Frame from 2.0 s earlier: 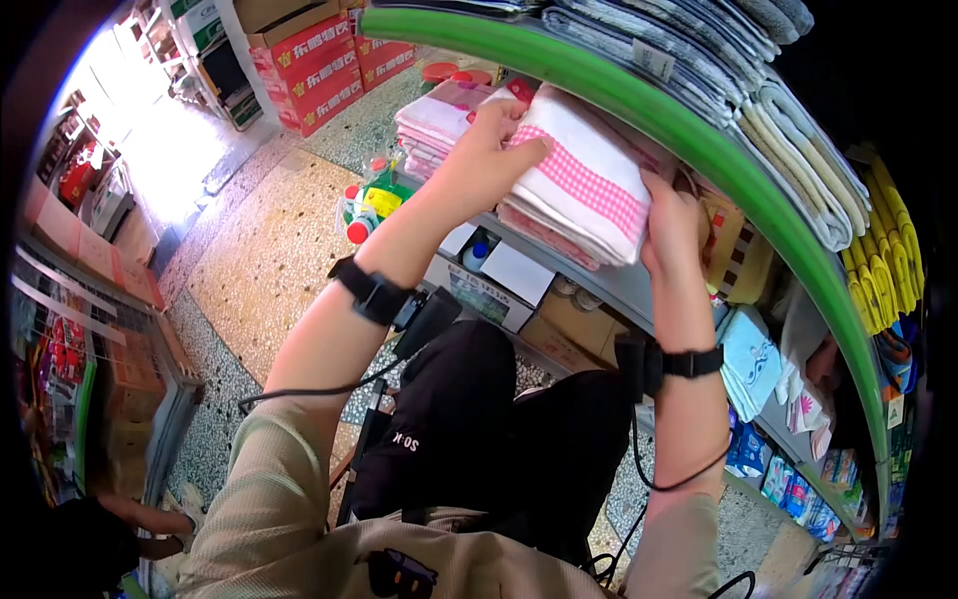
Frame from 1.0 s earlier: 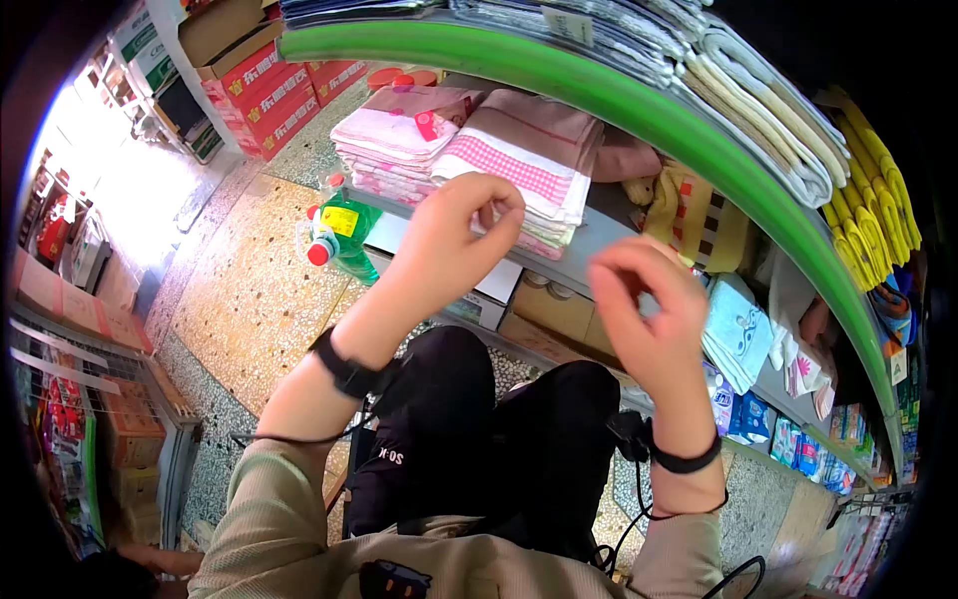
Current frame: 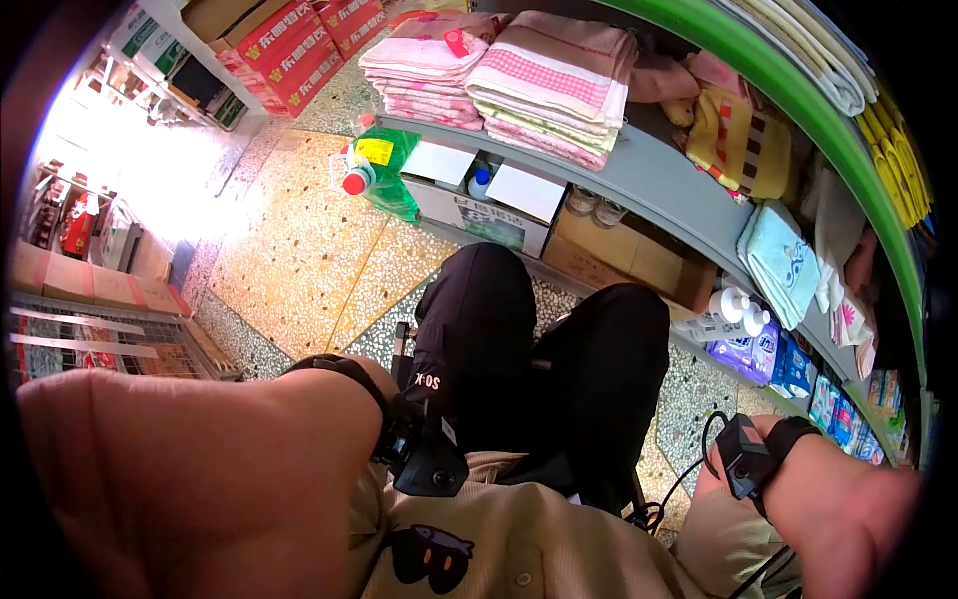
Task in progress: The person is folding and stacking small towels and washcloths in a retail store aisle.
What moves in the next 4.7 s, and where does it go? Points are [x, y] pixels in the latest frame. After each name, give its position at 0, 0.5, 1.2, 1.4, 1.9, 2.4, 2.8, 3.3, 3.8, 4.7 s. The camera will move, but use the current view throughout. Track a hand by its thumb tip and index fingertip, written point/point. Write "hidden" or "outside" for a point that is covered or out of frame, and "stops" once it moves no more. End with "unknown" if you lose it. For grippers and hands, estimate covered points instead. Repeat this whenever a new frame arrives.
light blue leaf-pattern towel: hidden hidden hidden hidden hidden [671, 81] [658, 61] [665, 81] [701, 101] [686, 95]
crumpled dusty pink cloth: [662, 79] [662, 79] [668, 97] [670, 102] [673, 110] [674, 134] [685, 102] [712, 121] [737, 138] [705, 127]
left hand: outside [247, 452]/[213, 481] [562, 261]/[566, 258] [555, 253]/[561, 248] [555, 267]/[558, 261] [551, 230]/[570, 194] [566, 181]/[606, 125] [593, 173]/[630, 130] [612, 133]/[626, 94] [569, 264]/[574, 235]

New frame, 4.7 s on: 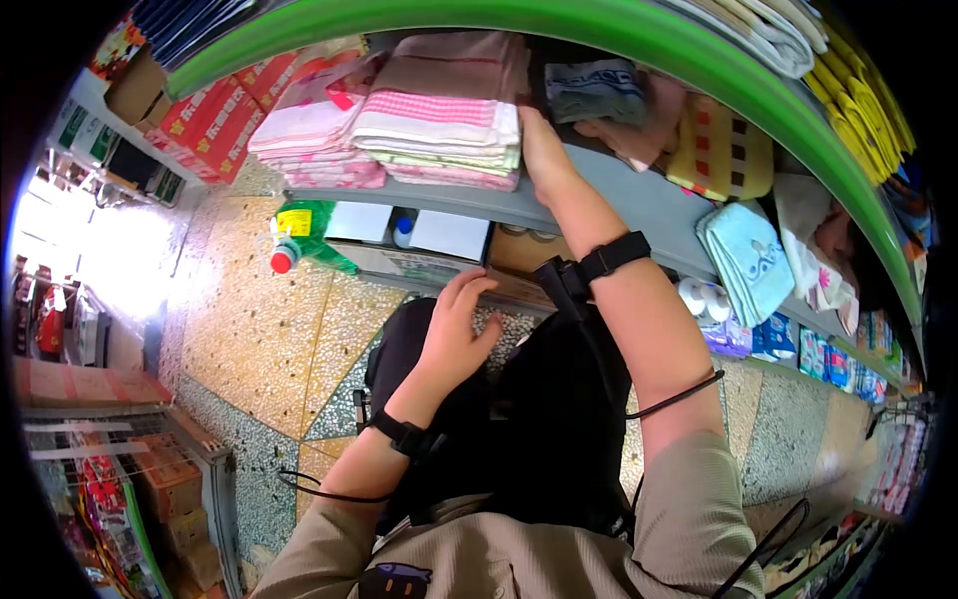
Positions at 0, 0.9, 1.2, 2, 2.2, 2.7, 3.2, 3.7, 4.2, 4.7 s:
light blue leaf-pattern towel: [594, 91] [587, 88] [586, 86] [483, 363] [476, 385] [513, 370] [539, 352] [499, 361] [491, 358] [488, 352]
left hand: [494, 315]/[492, 284] [503, 329]/[507, 305] [505, 328]/[509, 303] [496, 397]/[465, 313] [468, 369]/[457, 308] [410, 332]/[404, 310] [383, 329]/[374, 299] [367, 333]/[373, 329] [348, 316]/[353, 316] [323, 303]/[330, 305]
right hand: [524, 101]/[502, 114] [618, 98]/[620, 89] [602, 87]/[606, 81] [546, 330]/[543, 348] [529, 356]/[523, 368] [696, 305]/[669, 285] [752, 283]/[733, 278] [646, 370]/[648, 353] [638, 374]/[629, 369] [682, 377]/[675, 376]

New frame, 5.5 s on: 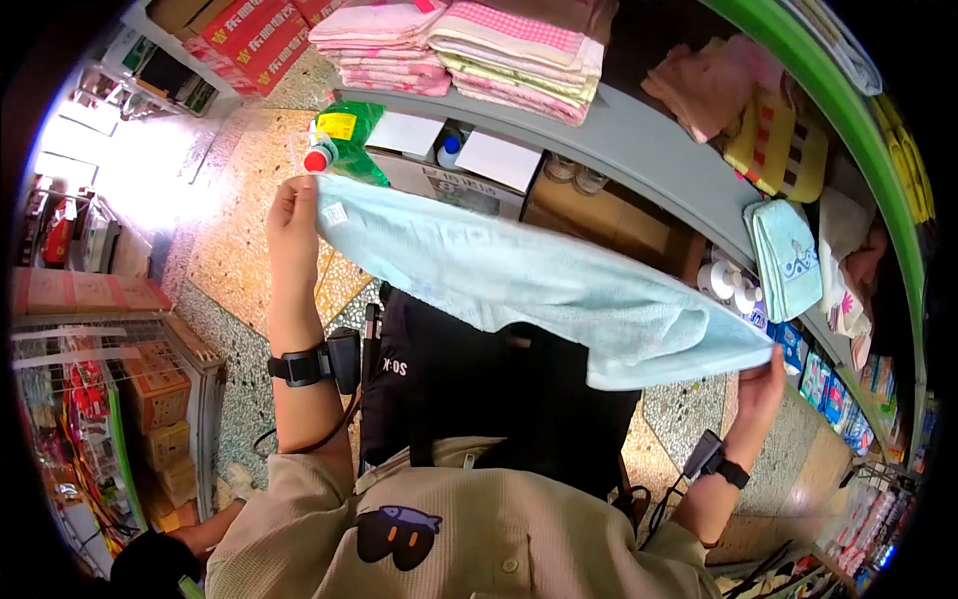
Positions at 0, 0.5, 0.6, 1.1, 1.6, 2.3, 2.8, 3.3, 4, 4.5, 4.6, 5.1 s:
light blue leaf-pattern towel: [546, 285] [489, 292] [480, 325] [525, 321] [513, 346] [522, 330] [454, 347] [443, 331] [478, 246] [517, 299] [505, 271] [467, 219]
left hand: [306, 179]/[319, 184] [153, 228]/[181, 208] [141, 244]/[168, 224] [338, 151]/[340, 165] [522, 276]/[514, 276] [515, 294]/[519, 278] [338, 319]/[372, 324] [244, 320]/[271, 328] [241, 176]/[266, 148] [539, 249]/[536, 216] [518, 227]/[522, 211] [440, 151]/[462, 135]
right hand: [777, 349]/[771, 340] [861, 388]/[856, 364] [869, 396]/[866, 372] [744, 256]/[730, 252] [547, 283]/[539, 282] [577, 298]/[569, 291] [560, 302]/[543, 263] [605, 281]/[598, 249] [701, 224]/[706, 219] [574, 238]/[568, 210] [612, 229]/[617, 176] [560, 323]/[545, 304]

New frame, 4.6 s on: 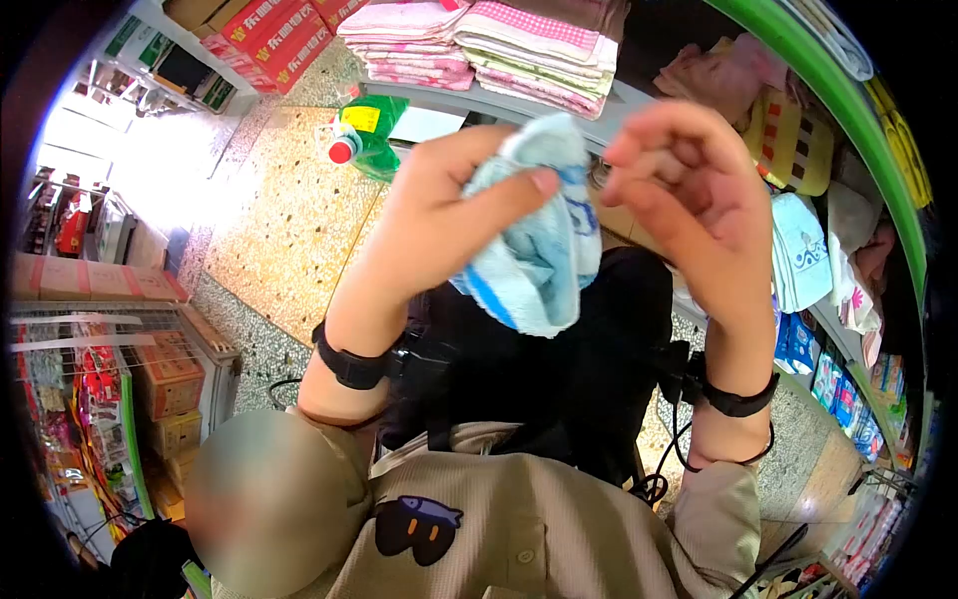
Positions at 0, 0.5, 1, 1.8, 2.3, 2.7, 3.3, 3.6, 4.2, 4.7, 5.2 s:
light blue leaf-pattern towel: [534, 232] [498, 190] [507, 202] [564, 280] [531, 199] [511, 181] [533, 155] [534, 146] [543, 152] [558, 150] [580, 227]
left hand: [547, 190]/[550, 180] [480, 121]/[497, 112] [345, 96]/[365, 98] [599, 249]/[591, 224] [355, 121]/[385, 80] [326, 81]/[332, 38] [313, 51]/[322, 39] [307, 60]/[319, 44] [342, 70]/[355, 53] [366, 64]/[375, 49] [608, 205]/[598, 174]
right hand: [630, 189]/[633, 142] [582, 298]/[568, 278] [674, 269]/[703, 290] [621, 242]/[621, 198] [715, 234]/[726, 180] [709, 257]/[714, 227] [780, 192]/[777, 189] [774, 192]/[774, 195] [814, 199]/[812, 193] [797, 185]/[806, 178] [622, 215]/[628, 179]

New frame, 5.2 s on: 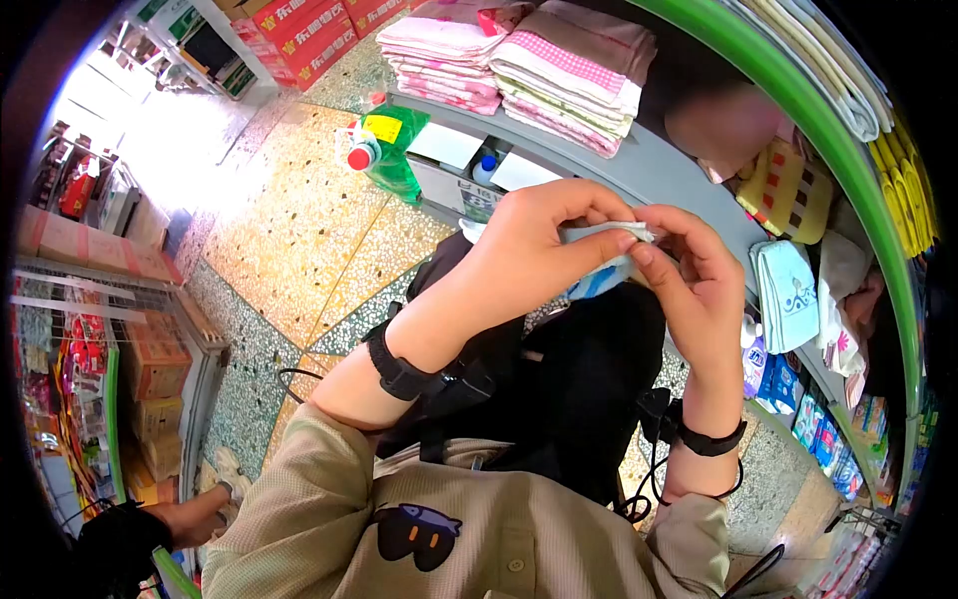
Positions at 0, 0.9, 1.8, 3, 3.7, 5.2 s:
light blue leaf-pattern towel: [596, 262] [682, 290] [663, 275] [629, 180] [516, 376] [521, 364]
left hand: [624, 245]/[618, 216] [549, 311]/[550, 281] [507, 255]/[510, 243] [424, 48]/[435, 24] [352, 406]/[361, 398] [453, 308]/[452, 301]
right hand: [635, 255]/[643, 223] [858, 269]/[850, 241] [870, 292]/[865, 265] [876, 254]/[869, 230] [700, 482]/[699, 476] [626, 350]/[629, 342]

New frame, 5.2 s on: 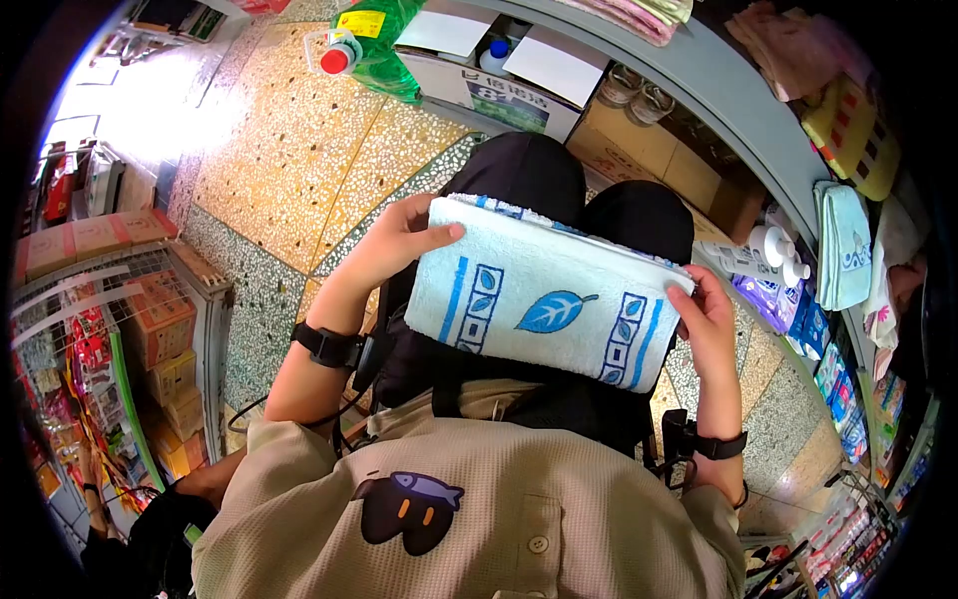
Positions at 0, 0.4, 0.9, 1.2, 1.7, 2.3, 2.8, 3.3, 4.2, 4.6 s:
light blue leaf-pattern towel: [548, 297] [564, 280] [571, 280] [569, 274] [583, 274] [659, 299] [652, 296] [681, 275] [686, 204] [667, 183]
left hand: [460, 228]/[458, 218] [466, 207]/[457, 205] [481, 213]/[479, 184] [480, 201]/[469, 199] [512, 242]/[514, 221] [669, 322]/[687, 283] [635, 296]/[616, 257] [665, 301]/[643, 231] [607, 198]/[633, 209] [606, 192]/[614, 180]
right hand: [676, 285]/[678, 273] [708, 271]/[702, 261] [698, 260]/[694, 258] [694, 260]/[703, 258] [656, 280]/[629, 247] [693, 311]/[687, 291] [699, 305]/[697, 289] [722, 278]/[721, 250] [745, 183]/[743, 159] [728, 162]/[728, 140]

